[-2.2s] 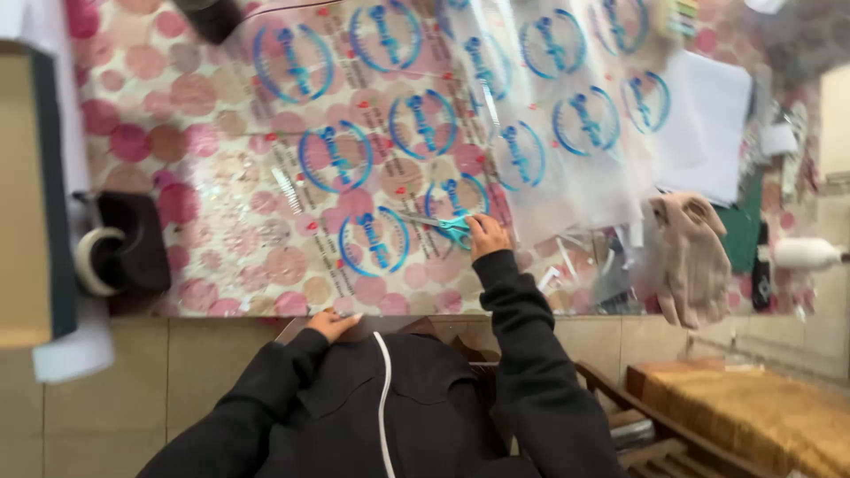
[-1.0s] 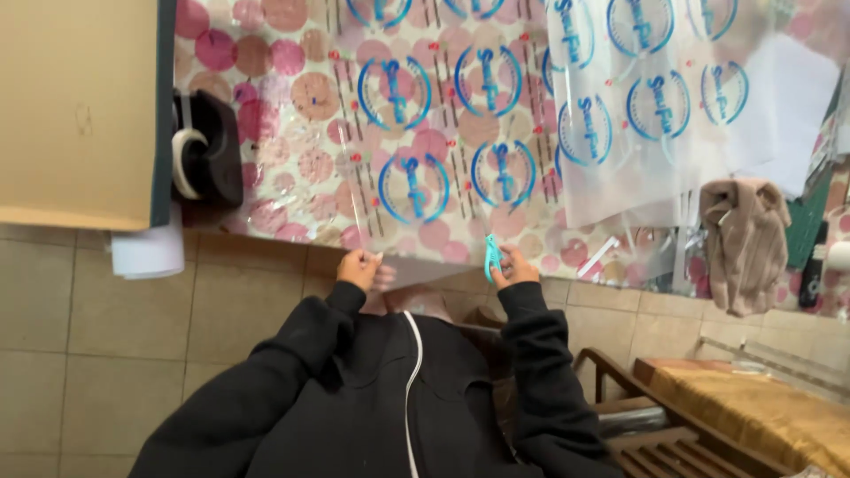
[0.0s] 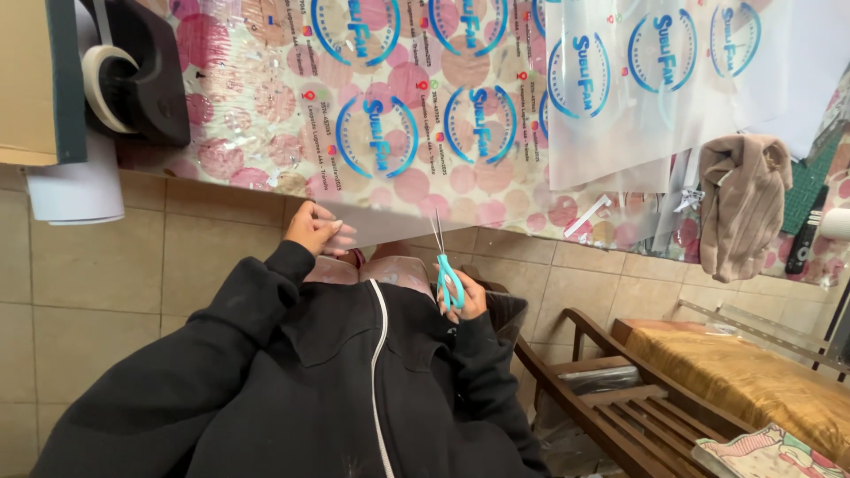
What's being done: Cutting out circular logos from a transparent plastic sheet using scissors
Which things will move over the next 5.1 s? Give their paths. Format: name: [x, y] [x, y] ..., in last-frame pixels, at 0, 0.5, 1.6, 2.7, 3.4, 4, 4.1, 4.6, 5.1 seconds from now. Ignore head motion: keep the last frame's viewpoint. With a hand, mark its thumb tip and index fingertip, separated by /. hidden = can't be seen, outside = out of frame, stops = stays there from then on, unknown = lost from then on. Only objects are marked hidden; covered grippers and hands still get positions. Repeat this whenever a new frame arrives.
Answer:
turquoise-handled scissors: [445, 266] [438, 260] [429, 252] [427, 230] [423, 217] [422, 205] [422, 204] [424, 188] [421, 176]
left hand: [341, 224]/[332, 216] [337, 226]/[327, 220] [329, 233]/[319, 226] [329, 237]/[319, 229] [329, 239]/[319, 231] [329, 245]/[320, 238] [330, 245]/[321, 237] [332, 250]/[323, 242] [333, 253]/[323, 245]
right hand: [448, 278]/[438, 266] [439, 272]/[433, 260] [427, 266]/[426, 253] [425, 240]/[422, 229] [419, 233]/[422, 220] [419, 213]/[422, 204] [419, 214]/[422, 204] [422, 197]/[422, 191] [418, 185]/[419, 178]

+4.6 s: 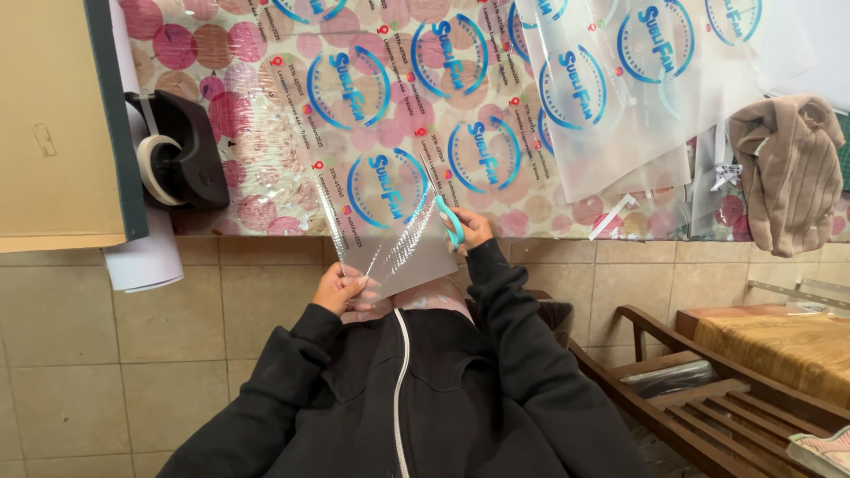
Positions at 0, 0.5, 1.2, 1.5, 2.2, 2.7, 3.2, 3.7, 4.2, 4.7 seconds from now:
turquoise-handled scissors: [444, 208] [439, 197] [433, 184] [431, 183] [426, 168] [422, 159] [416, 146] [409, 128] [405, 119] [399, 107]
large transparent logo sheet: [414, 130] [415, 129] [413, 128] [412, 129] [411, 127] [408, 125] [408, 113] [406, 101] stops
left hand: [366, 279]/[357, 273] [367, 282]/[357, 276] [369, 287]/[360, 280] [368, 287]/[360, 280] [370, 291]/[361, 285] [373, 294]/[364, 288] [375, 300]/[367, 294] [376, 304]/[368, 298] [376, 306]/[368, 300] [379, 309]/[372, 303]
right hand: [443, 217]/[442, 211] [437, 206]/[438, 199] [431, 195]/[432, 188] [429, 193]/[429, 186] [424, 180]/[425, 174] [421, 169]/[422, 161] [415, 158]/[417, 153] [408, 139]/[409, 134] [402, 126]/[403, 124] [399, 116]/[399, 113]

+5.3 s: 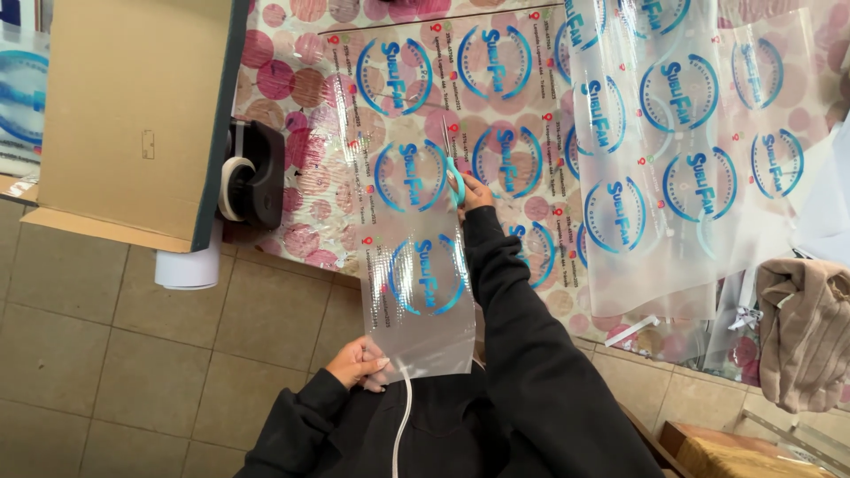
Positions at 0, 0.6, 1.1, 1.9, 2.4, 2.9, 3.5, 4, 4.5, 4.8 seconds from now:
turquoise-handled scissors: [453, 170] [449, 159] [448, 145] [444, 120] [443, 106] [440, 91] [437, 74] [424, 92] [408, 139] [426, 141]
large transparent logo sheet: [460, 169] [457, 167] [458, 167] [459, 168] [460, 170] [460, 175] [505, 164] stops
transparent logo strip: hidden hidden hidden hidden hidden hidden [421, 211] [407, 212] [394, 221] [377, 219]
left hand: [386, 361]/[376, 359] [390, 362]/[379, 362] [390, 366]/[382, 365] [392, 367]/[383, 366] [393, 370]/[384, 369] [397, 374]/[388, 372] [401, 376]/[392, 375] [393, 372]/[385, 367] [364, 366]/[362, 359] [324, 359]/[332, 332]
right hand: [449, 176]/[447, 174] [445, 166]/[445, 163] [441, 150]/[440, 148] [440, 124]/[440, 126] [436, 111]/[438, 111] [431, 95]/[433, 97] [428, 75]/[430, 79] [418, 103]/[429, 91] [400, 159]/[428, 122] [417, 152]/[444, 128]

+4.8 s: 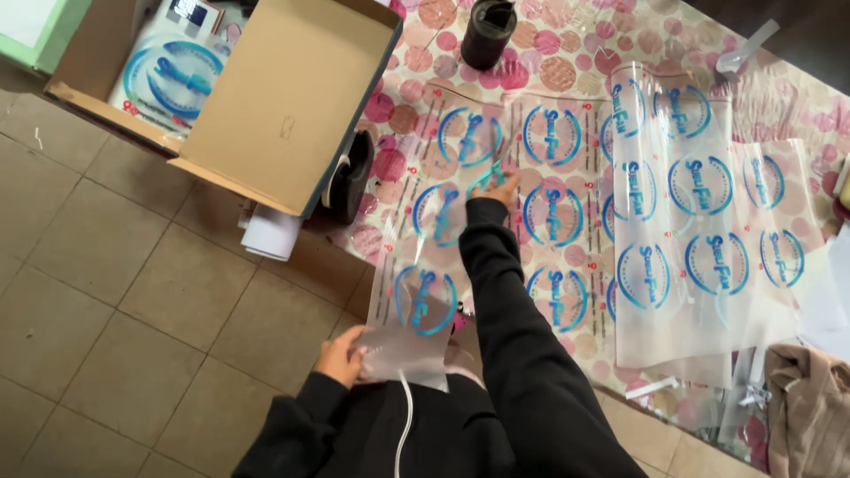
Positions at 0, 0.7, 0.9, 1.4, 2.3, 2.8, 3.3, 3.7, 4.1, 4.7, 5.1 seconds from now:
turquoise-handled scissors: [489, 178] [647, 278] [612, 301] [581, 338] [426, 340] [425, 340] [424, 336] [423, 327] [423, 323] [421, 315] [421, 303]
transparent logo strip: [436, 232] [520, 244] [507, 261] [513, 268] [522, 270] [523, 271] [522, 273] [521, 273] [522, 274] [524, 279] [525, 280]
left hand: [359, 351]/[372, 327] [373, 223]/[377, 208] [390, 216]/[378, 191] [384, 274]/[350, 252] [394, 302]/[393, 300] [393, 304]/[391, 302] [390, 306]/[389, 304] [393, 313]/[391, 311] [393, 314]/[391, 312] [393, 324]/[391, 321] [394, 329]/[392, 326]
right hand: [478, 185]/[506, 170] [613, 263]/[657, 274] [584, 292]/[619, 300] [571, 334]/[588, 328] [421, 351]/[415, 341] [420, 349]/[411, 342] [421, 346]/[411, 339] [419, 333]/[409, 328] [417, 333]/[410, 327] [417, 325]/[411, 319] [417, 311]/[410, 308]

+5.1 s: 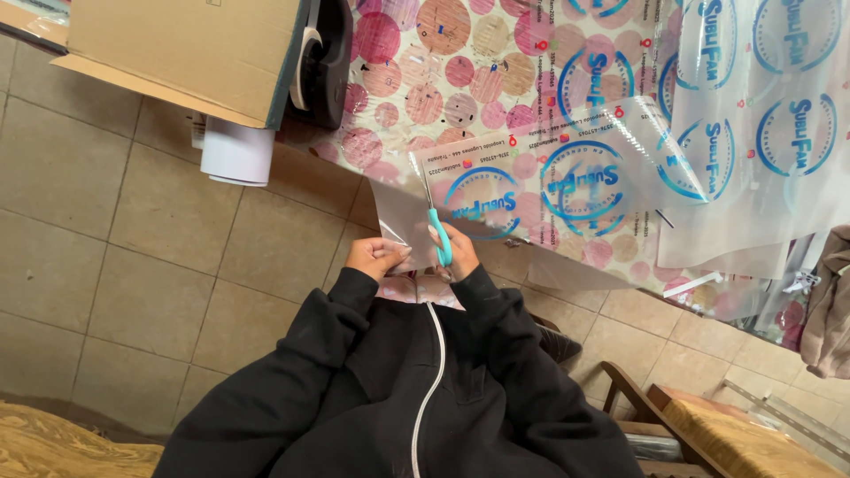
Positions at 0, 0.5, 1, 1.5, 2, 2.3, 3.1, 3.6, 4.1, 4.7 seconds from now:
turquoise-handled scissors: [436, 220] [429, 213] [435, 217] [674, 293] [780, 341] [699, 284] [479, 275] [474, 258] stops
transparent logo strip: [558, 182] [557, 184] [582, 187] [564, 186] [567, 189] [563, 178] [519, 174] [518, 178] [519, 182] [523, 188]
blank plastic offcut: hidden [394, 220] [399, 232] [675, 264] [777, 314] [792, 300] hidden hidden hidden hidden
left hand: [407, 252]/[405, 247] [402, 253]/[400, 248] [398, 260]/[395, 252] [430, 232]/[412, 211] [421, 203]/[412, 209] [441, 232]/[418, 205] [381, 211]/[382, 211] [383, 217]/[384, 219] stops
right hand: [433, 231]/[423, 227] [425, 222]/[419, 218] [411, 246]/[421, 218] [642, 279]/[676, 280] [769, 326]/[801, 343] [718, 270]/[736, 269] [477, 284]/[463, 276] [471, 267]/[458, 264] [469, 267]/[459, 262] [465, 263]/[458, 257]

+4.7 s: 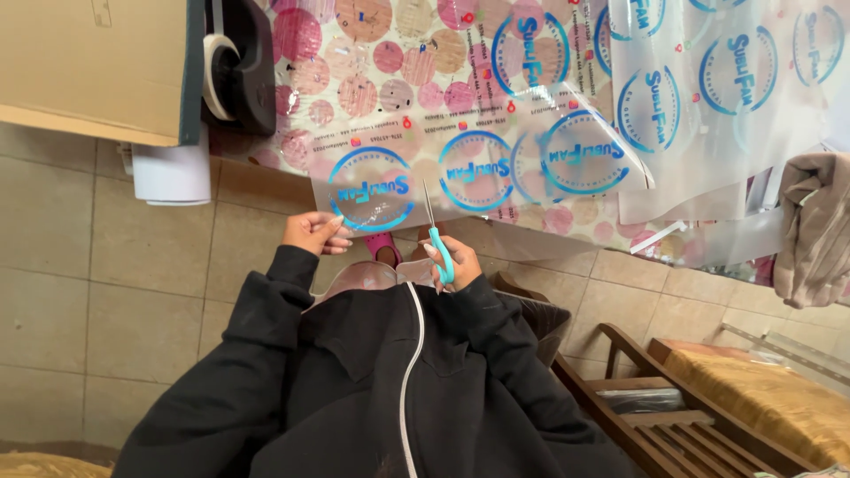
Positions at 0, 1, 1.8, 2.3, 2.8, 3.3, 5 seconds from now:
turquoise-handled scissors: [436, 239] [437, 227] [437, 209] [433, 205] [431, 185] [435, 173] [429, 156]
transparent logo strip: [475, 163] [482, 186] [483, 189] [481, 189] [537, 186] stops
single-logo plastic piece: hidden hidden hidden hidden [378, 212] [363, 234] outside
left hand: [341, 220]/[342, 219] [344, 235]/[344, 233] [348, 244]/[348, 242] [345, 245]/[346, 243] [346, 248]/[347, 246] [325, 260]/[325, 259] [388, 241]/[384, 234]
right hand: [427, 247]/[421, 242] [425, 233]/[423, 235] [422, 210]/[426, 216] [415, 211]/[421, 216] [411, 182]/[424, 196] [411, 179]/[424, 175] [404, 153]/[419, 167]

